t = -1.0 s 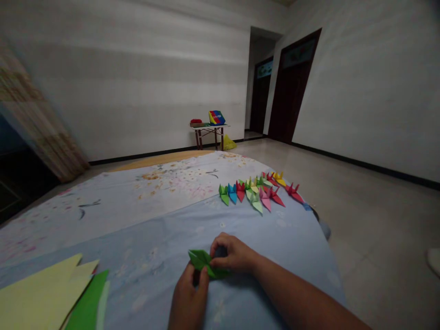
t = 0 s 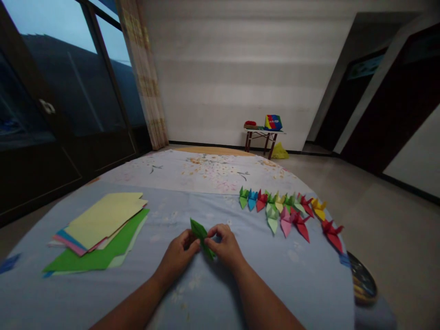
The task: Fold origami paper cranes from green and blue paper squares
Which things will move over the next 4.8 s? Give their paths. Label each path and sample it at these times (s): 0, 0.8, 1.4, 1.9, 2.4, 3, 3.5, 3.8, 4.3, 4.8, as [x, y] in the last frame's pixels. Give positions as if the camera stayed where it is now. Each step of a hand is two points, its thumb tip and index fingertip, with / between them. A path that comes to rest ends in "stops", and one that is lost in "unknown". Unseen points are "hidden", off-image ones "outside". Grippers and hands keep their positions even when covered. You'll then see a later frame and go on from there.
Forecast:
green origami paper (unfinished crane): [203, 238] [207, 240] [204, 238] [202, 231] [207, 224] [212, 219] [212, 219] [213, 222] stops
left hand: [202, 241]/[204, 236] [202, 247]/[203, 248] [201, 245]/[203, 245] [202, 239]/[204, 236] [207, 232]/[204, 234] [210, 228]/[211, 228] [209, 230]/[213, 228] [214, 232]/[212, 227] [211, 230]/[211, 227] [210, 229]/[207, 221]
right hand: [208, 242]/[209, 240] [210, 242]/[214, 240] [209, 242]/[211, 239] [208, 240]/[208, 239] [210, 232]/[211, 233] [214, 231]/[212, 229] [214, 229]/[213, 228] [216, 227]/[214, 227] stops

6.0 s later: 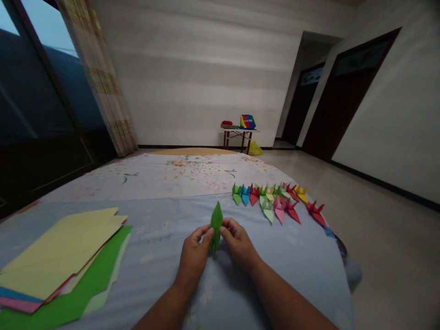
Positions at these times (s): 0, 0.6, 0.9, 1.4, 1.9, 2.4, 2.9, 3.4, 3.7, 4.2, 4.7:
green origami paper (unfinished crane): [217, 226] [219, 227] [217, 226] [218, 230] [217, 234] [215, 244] stops
left hand: [216, 229]/[216, 227] [217, 230]/[217, 228] [216, 231]/[213, 224] [218, 232]/[216, 228] [218, 234]/[216, 231] [216, 245]/[218, 244] [213, 250]/[219, 244] [214, 253]/[220, 245] [213, 254]/[218, 244] [213, 255]/[218, 244] [213, 259]/[218, 244]
right hand: [220, 227]/[216, 227] [222, 227]/[220, 228] [220, 228]/[218, 228] [221, 228]/[218, 227] [219, 230]/[219, 224] [220, 242]/[220, 231] [219, 241]/[220, 232] [216, 254]/[219, 232] [216, 256]/[219, 232] [216, 282]/[219, 232] [217, 255]/[222, 232]

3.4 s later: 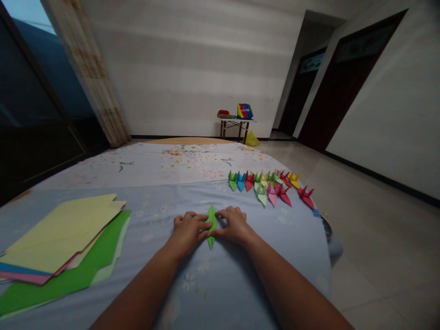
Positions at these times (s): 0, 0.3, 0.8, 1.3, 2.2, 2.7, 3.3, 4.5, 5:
left hand: [210, 233]/[215, 226] [209, 234]/[214, 225] [209, 235]/[214, 225] [209, 238]/[213, 225] [211, 240]/[217, 223] [209, 240]/[218, 224] [209, 241]/[217, 225] [210, 259]/[218, 242] unknown
right hand: [212, 234]/[215, 215] [212, 236]/[215, 215] [212, 256]/[214, 215] [213, 234]/[218, 215] [216, 227]/[214, 215] [217, 222]/[213, 214] [214, 211]/[211, 203] [214, 219]/[211, 210] [213, 218]/[210, 209]

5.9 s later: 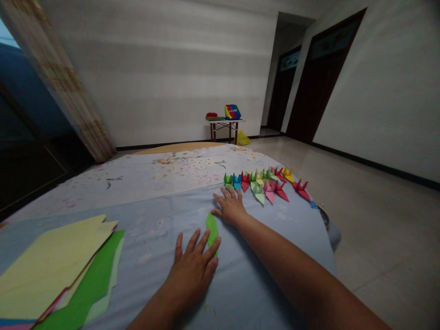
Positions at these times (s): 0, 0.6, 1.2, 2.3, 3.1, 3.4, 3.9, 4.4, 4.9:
green origami paper (unfinished crane): [212, 234] [212, 233] [205, 237] [208, 225] [206, 228] [205, 230] [207, 230] [210, 232] [210, 237]
left hand: [216, 260]/[221, 242] [216, 266]/[223, 244] [204, 236]/[197, 244] [197, 228]/[199, 226] [196, 229]/[200, 227] [195, 230]/[200, 226] [199, 231]/[205, 225] [206, 237]/[210, 230] [203, 237]/[208, 237]
right hand: [212, 212]/[215, 196] [214, 221]/[218, 221] [207, 229]/[212, 225] [209, 227]/[207, 223] [210, 234]/[204, 226] [210, 235]/[204, 228] [213, 233]/[205, 228] [219, 236]/[207, 232] [217, 238]/[208, 233]

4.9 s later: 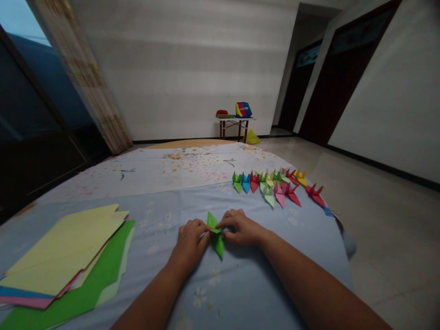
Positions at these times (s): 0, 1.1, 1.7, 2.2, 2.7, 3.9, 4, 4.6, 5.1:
left hand: [209, 233]/[214, 234] [210, 229]/[208, 234] [210, 231]/[208, 233] [211, 231]/[209, 231] [211, 231]/[211, 230] [210, 231]/[214, 223] [210, 231]/[214, 223] [220, 244]/[221, 233] [219, 244]/[221, 234]
right hand: [224, 236]/[214, 230] [216, 226]/[219, 231] [216, 229]/[218, 223] [219, 224]/[220, 226] [219, 225]/[221, 225] [217, 225]/[214, 223] [216, 225]/[214, 222] [217, 223]/[214, 220] [215, 210]/[216, 208]

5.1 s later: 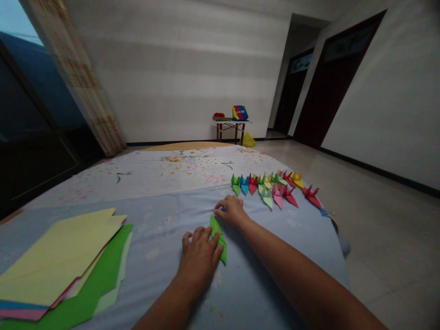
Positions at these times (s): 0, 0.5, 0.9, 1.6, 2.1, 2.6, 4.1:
green origami paper (unfinished crane): [219, 238] [219, 240] [218, 239] [218, 238] [214, 232] [212, 233] [212, 251]
left hand: [219, 247]/[222, 237] [217, 244]/[222, 237] [217, 249]/[220, 235] [217, 247]/[220, 236] [212, 233]/[211, 228] [208, 233]/[207, 229] [209, 239]/[210, 237]
right hand: [215, 213]/[216, 211] [215, 212]/[220, 211] [217, 227]/[225, 225] [220, 233]/[223, 226] [216, 232]/[212, 226] [216, 241]/[208, 220] [219, 237]/[210, 234]

